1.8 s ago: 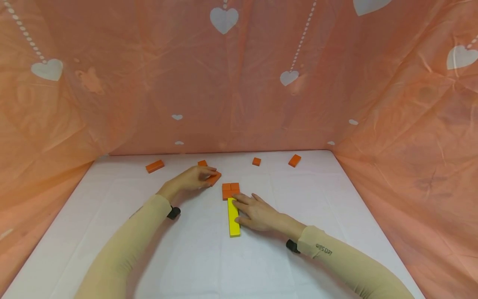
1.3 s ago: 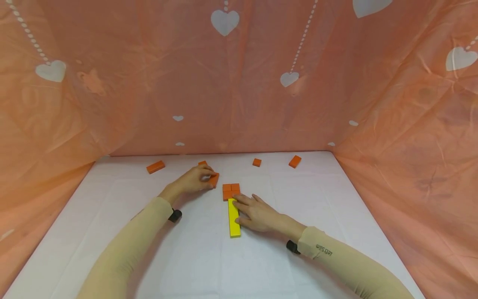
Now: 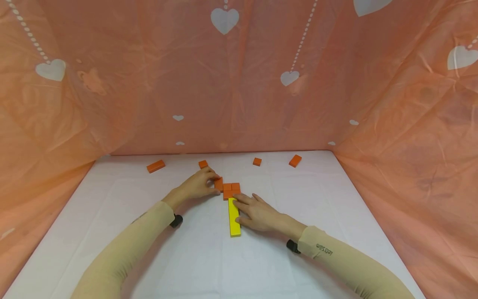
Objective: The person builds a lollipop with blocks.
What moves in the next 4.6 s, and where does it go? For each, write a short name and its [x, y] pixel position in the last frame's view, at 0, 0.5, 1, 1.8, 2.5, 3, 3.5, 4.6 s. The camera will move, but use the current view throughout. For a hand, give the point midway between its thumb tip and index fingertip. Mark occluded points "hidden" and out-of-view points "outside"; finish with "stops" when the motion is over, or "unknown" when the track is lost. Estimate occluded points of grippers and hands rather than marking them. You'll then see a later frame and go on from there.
orange rectangular block: [295, 160] [295, 160] [295, 160] [295, 160] [295, 161] [295, 160] [294, 161] [255, 172]
left hand: [217, 186] [218, 186] [219, 187] [230, 203] [231, 203] unknown
right hand: [232, 212] [232, 212] [232, 211] [251, 184] [293, 163] [295, 162] [294, 161] [255, 172]

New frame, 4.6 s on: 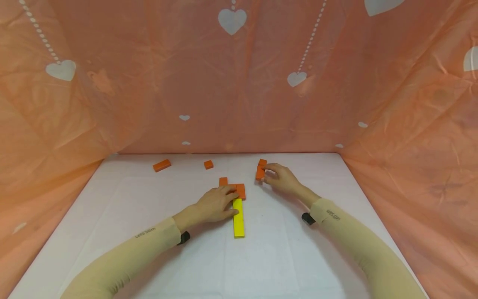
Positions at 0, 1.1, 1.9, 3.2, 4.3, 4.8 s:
orange rectangular block: [261, 173] [248, 185] stops
right hand: [260, 174] [247, 185] [247, 185] [241, 206] [239, 209] [239, 210]

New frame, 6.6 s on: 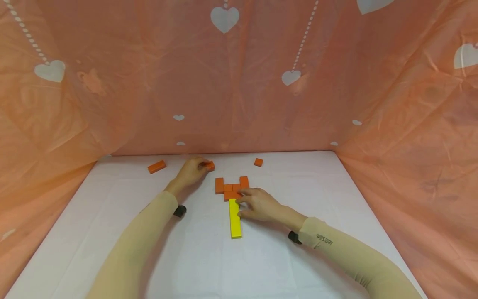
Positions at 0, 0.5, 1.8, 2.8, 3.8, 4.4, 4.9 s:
small orange square block: [210, 167] [223, 171] [230, 179] stops
left hand: [206, 166] [219, 172] [228, 177] [227, 179] [226, 179] [223, 181] [227, 193]

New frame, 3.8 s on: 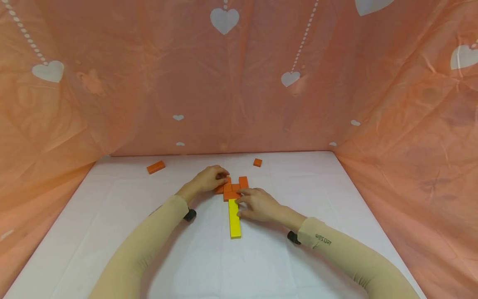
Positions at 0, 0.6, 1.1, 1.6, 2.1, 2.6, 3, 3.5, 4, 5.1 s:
small orange square block: [258, 162] [258, 162] [258, 162] [258, 162] [258, 162] [257, 167] [251, 168] [238, 173] [235, 178] [235, 180]
left hand: [225, 179] [222, 181] [226, 193] [230, 203] stops
right hand: [234, 209] [234, 207] [246, 175] [256, 165] [256, 165] [255, 169] [249, 167] [236, 173] [233, 178] [238, 177]

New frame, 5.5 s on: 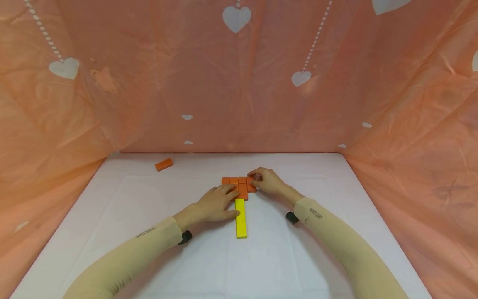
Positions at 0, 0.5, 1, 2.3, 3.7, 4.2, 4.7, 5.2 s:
orange rectangular block: [164, 164] [164, 164] [164, 164] [164, 164] [164, 164] [164, 165] [164, 165] [177, 162]
right hand: [246, 180] [245, 180] [245, 179] [241, 204] [240, 204] unknown

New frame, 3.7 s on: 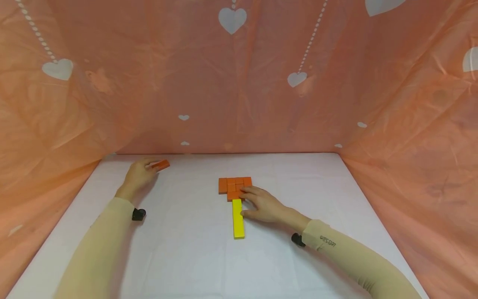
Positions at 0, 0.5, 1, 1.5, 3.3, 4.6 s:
orange rectangular block: [161, 165] [160, 166] [160, 166] [174, 163] [235, 171] [235, 173]
left hand: [156, 164] [151, 168] [152, 168] [166, 165] [227, 171] [228, 172]

